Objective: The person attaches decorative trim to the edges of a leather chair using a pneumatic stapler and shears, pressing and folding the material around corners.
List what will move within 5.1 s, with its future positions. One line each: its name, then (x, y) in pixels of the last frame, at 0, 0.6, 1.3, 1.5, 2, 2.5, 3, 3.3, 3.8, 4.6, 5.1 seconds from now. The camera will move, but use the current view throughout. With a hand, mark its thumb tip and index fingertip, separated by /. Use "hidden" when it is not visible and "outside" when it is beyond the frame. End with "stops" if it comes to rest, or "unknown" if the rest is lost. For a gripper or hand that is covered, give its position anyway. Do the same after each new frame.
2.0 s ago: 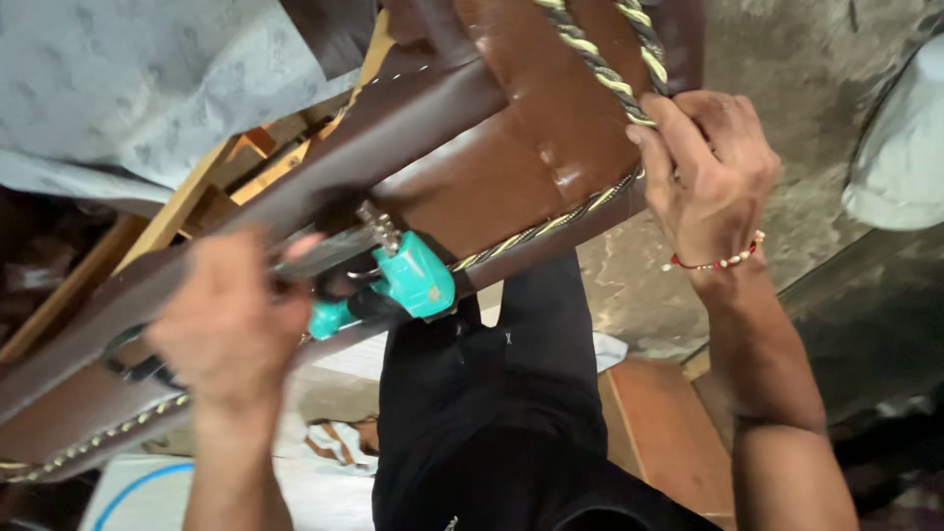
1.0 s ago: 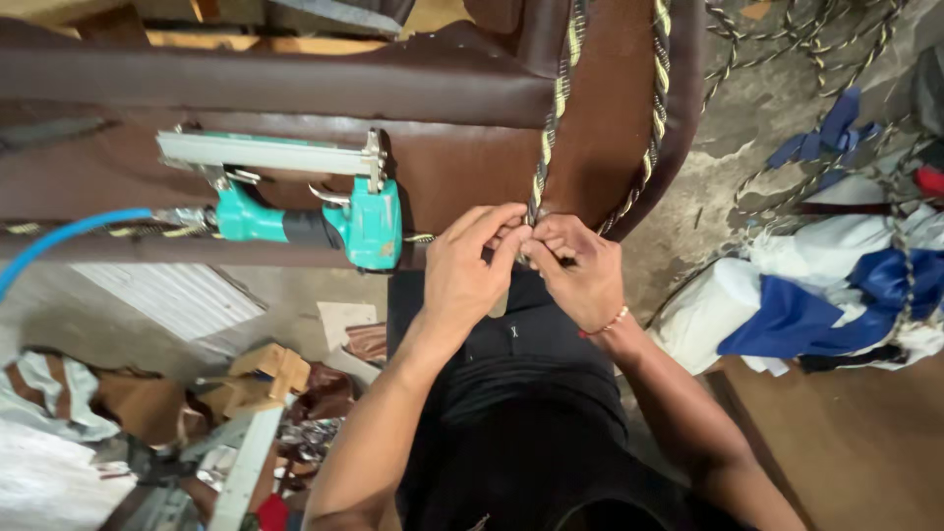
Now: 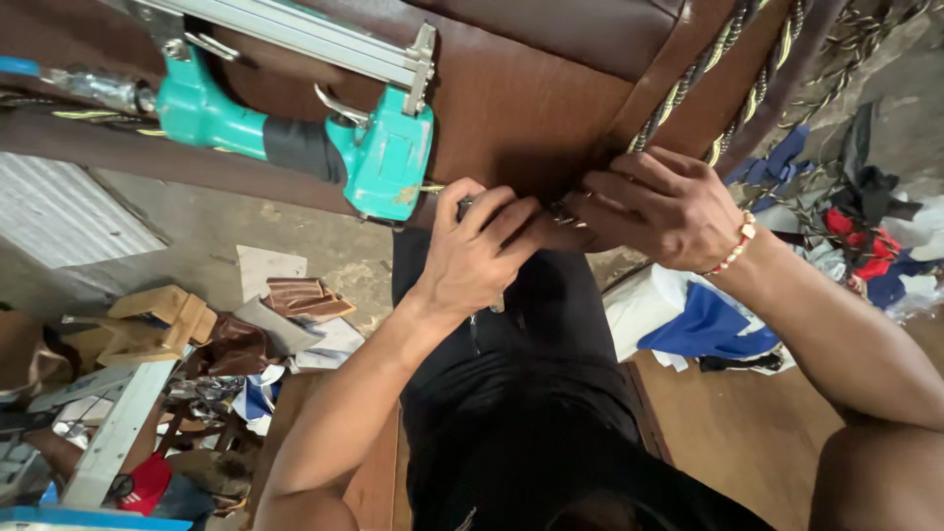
black-handled shears: outside outside outside outside outside outside outside outside (108, 3) (540, 285) (524, 266)
black and gold twisted cord trim: (679, 91) (637, 89) (640, 83) (646, 59) (647, 88) (661, 57) outside (741, 94) (807, 163) (768, 164) (745, 130)
left hand: (521, 244)/(539, 223) (527, 238)/(539, 214) (560, 225)/(552, 206) (560, 214)/(556, 198) (559, 233)/(568, 204) (560, 231)/(556, 213) (401, 249)/(397, 237) outside (37, 55)/(17, 39) (550, 377)/(516, 311) (517, 340)/(498, 303)
right hand: (601, 221)/(570, 199) (587, 236)/(563, 213) (604, 213)/(577, 186) (594, 227)/(570, 190) (727, 33)/outside (597, 208)/(583, 184) (608, 198)/(586, 176) (619, 229)/(604, 200) (699, 226)/(700, 200) (603, 292)/(605, 270) (576, 274)/(576, 257)

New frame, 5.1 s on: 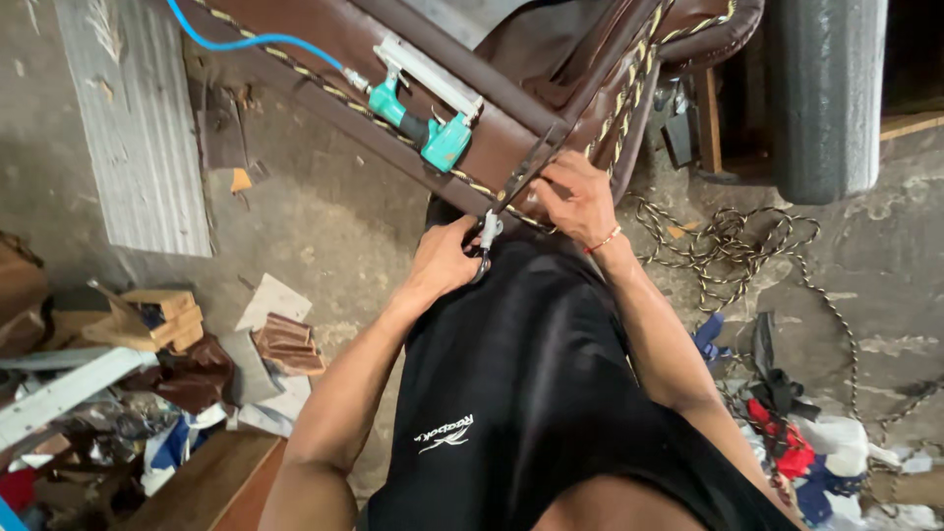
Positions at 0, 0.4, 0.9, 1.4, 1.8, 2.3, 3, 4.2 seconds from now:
black-handled shears: (501, 207) (500, 209) (394, 148) hidden hidden hidden hidden hidden
black and gold twisted cord trim: (619, 103) (603, 97) (616, 99) (630, 130) (624, 112) (626, 73) (601, 40) (586, 35)
left hand: (484, 256)/(478, 230) (486, 259)/(480, 228) (426, 189)/(402, 185) (282, 27)/(269, 30) (385, 87)/(383, 69) (531, 190)/(536, 179) (522, 161)/(522, 148) (519, 138)/(513, 134)
right hand: (536, 185)/(538, 173) (525, 182)/(527, 170) (534, 186)/(531, 174) (563, 225)/(551, 210) (564, 206)/(544, 193) (567, 172)/(544, 166) (544, 143)/(538, 134) (534, 139)/(522, 121)

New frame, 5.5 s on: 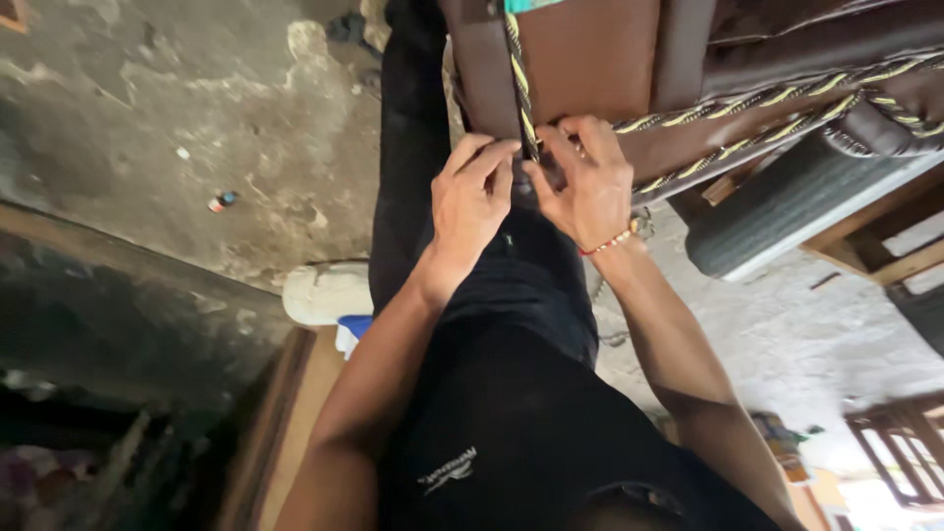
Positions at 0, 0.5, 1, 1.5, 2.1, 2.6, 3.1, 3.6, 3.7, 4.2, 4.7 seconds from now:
teal pneumatic stapler: (528, 4) (528, 4) (528, 4) (528, 4) (528, 4) (528, 4) (528, 4) (528, 4) (528, 4) (528, 4) outside
black and gold twisted cord trim: (693, 112) (675, 119) (685, 105) (696, 91) (730, 93) (720, 93) (712, 97) (740, 130) (727, 137) (687, 111) (654, 138)
left hand: (508, 156)/(514, 144) (511, 152)/(510, 125) (509, 141)/(511, 124) (517, 133)/(521, 128) (552, 135)/(548, 128) (555, 127)/(523, 130) (559, 124)/(510, 117) (576, 152)/(518, 140) (578, 152)/(520, 135) (561, 129)/(505, 115) outside
right hand: (534, 165)/(543, 136) (553, 148)/(550, 126) (577, 135)/(572, 118) (586, 140)/(588, 117) (586, 135)/(579, 118) (571, 136)/(575, 112) (568, 129)/(574, 106) (578, 155)/(597, 146) (581, 153)/(600, 146) (576, 150)/(591, 151) (581, 170)/(586, 172)

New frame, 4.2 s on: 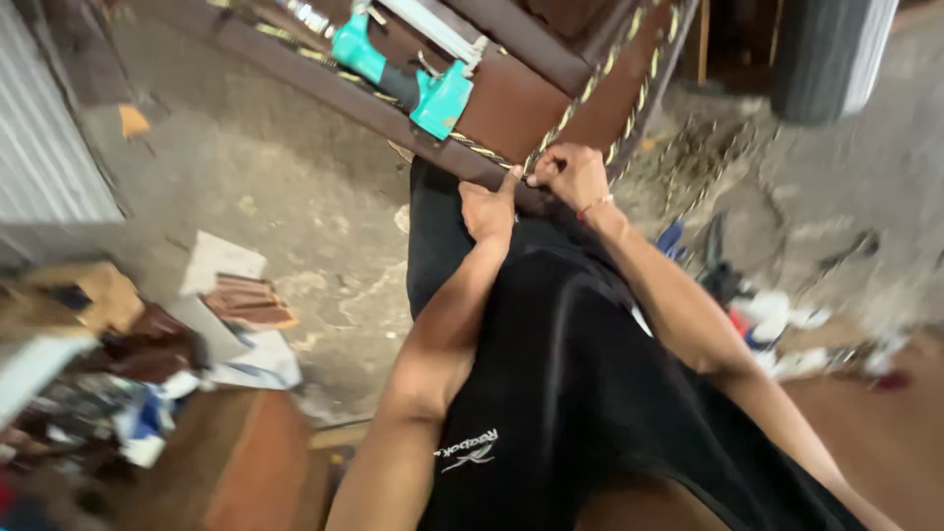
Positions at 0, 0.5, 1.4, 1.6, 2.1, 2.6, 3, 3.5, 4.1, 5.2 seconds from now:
teal pneumatic stapler: (410, 62) (406, 84) (471, 225) (478, 223) (484, 224) (476, 230) (476, 231) (472, 235) (381, 219) (521, 182)
black and gold twisted cord trim: (583, 96) (578, 127) (567, 144) (567, 143) (567, 145) (603, 143) (603, 143) (603, 143) (603, 143) (603, 77)
left hand: (521, 171)/(485, 192) (403, 126)/(432, 90) (530, 231)/(505, 237) (534, 228)/(515, 228) (530, 231)/(513, 224) (508, 239)/(494, 219) (505, 239)/(491, 218) (503, 242)/(491, 218) (442, 252)/(407, 249) (581, 178)/(558, 183)
right hand: (535, 176)/(545, 168) (552, 183)/(554, 182) (545, 196)/(555, 196) (545, 194)/(555, 195) (547, 192)/(557, 192) (519, 208)/(519, 153) (526, 205)/(524, 148) (504, 216)/(505, 164) (592, 201)/(613, 164) (597, 135)/(587, 122)

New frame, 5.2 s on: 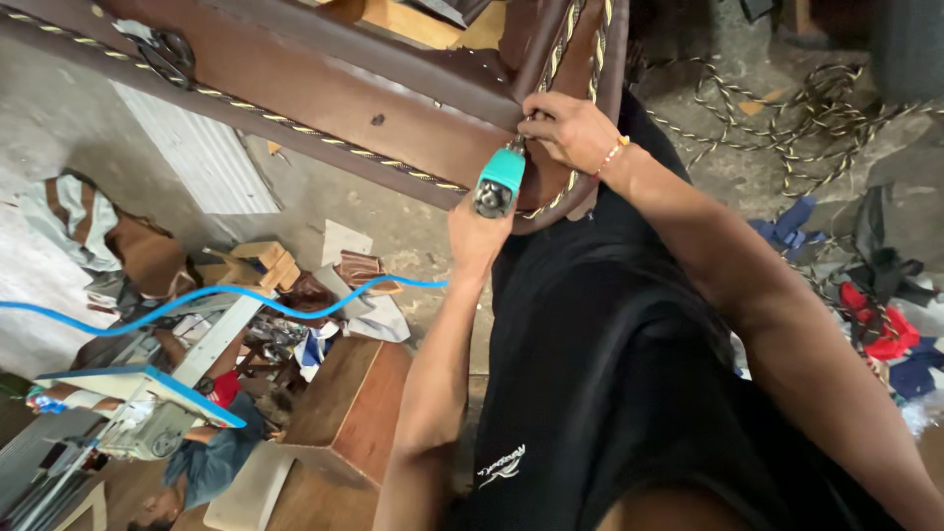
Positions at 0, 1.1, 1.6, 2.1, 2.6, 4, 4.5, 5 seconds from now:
teal pneumatic stapler: (500, 178) (492, 185) (502, 172) (503, 169) (533, 132) (549, 124) (567, 76) (579, 82)
black and gold twisted cord trim: (549, 74) (543, 66) (561, 51) (562, 69) (539, 81) (560, 47) (571, 21) (562, 27)
left hand: (515, 191)/(497, 193) (501, 196)/(488, 197) (508, 195)/(500, 197) (520, 180)/(502, 179) (543, 150)/(527, 130) (559, 139)/(538, 127) (580, 87)/(558, 86) (591, 101)/(560, 74)
right hand: (544, 140)/(525, 129) (534, 127)/(519, 120) (538, 124)/(531, 113) (606, 50)/(568, 46) (567, 59)/(547, 59) (621, 2)/(584, 3) (595, 7)/outside (591, 8)/outside

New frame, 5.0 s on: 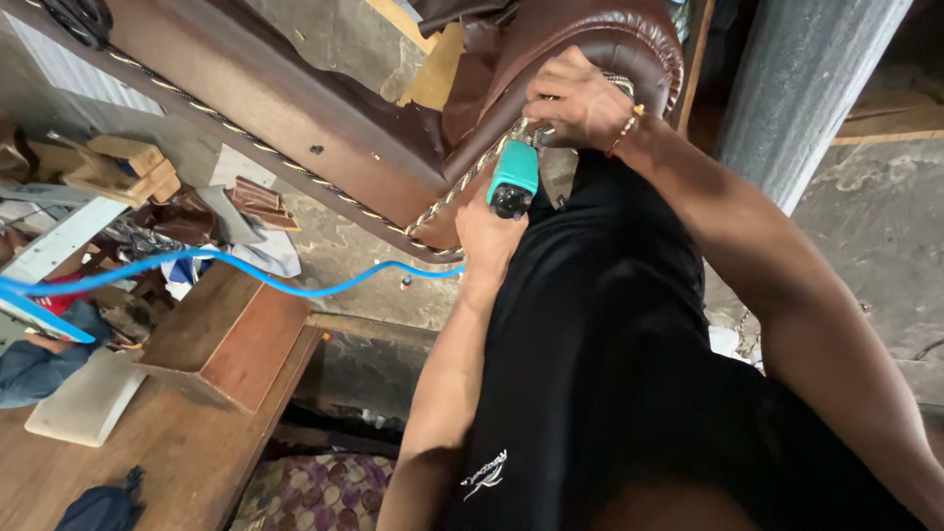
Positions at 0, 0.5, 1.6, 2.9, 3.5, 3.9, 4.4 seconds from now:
teal pneumatic stapler: (513, 177) (504, 168) (529, 137) (301, 210) (302, 146) (301, 155) (327, 201)
black and gold twisted cord trim: (513, 133) (523, 120) (549, 92) (510, 200) stops
left hand: (518, 197)/(499, 163) (512, 185)/(496, 158) (535, 162)/(519, 144) (321, 230)/(293, 195) (327, 180)/(308, 141) (330, 187)/(309, 148) (330, 214)/(319, 177)
right hand: (540, 126)/(536, 120) (571, 91)/(557, 75) (566, 85)/(572, 60) (498, 188)/(544, 163) (532, 246)/(558, 229) (538, 241)/(548, 222) (557, 219)/(583, 209)

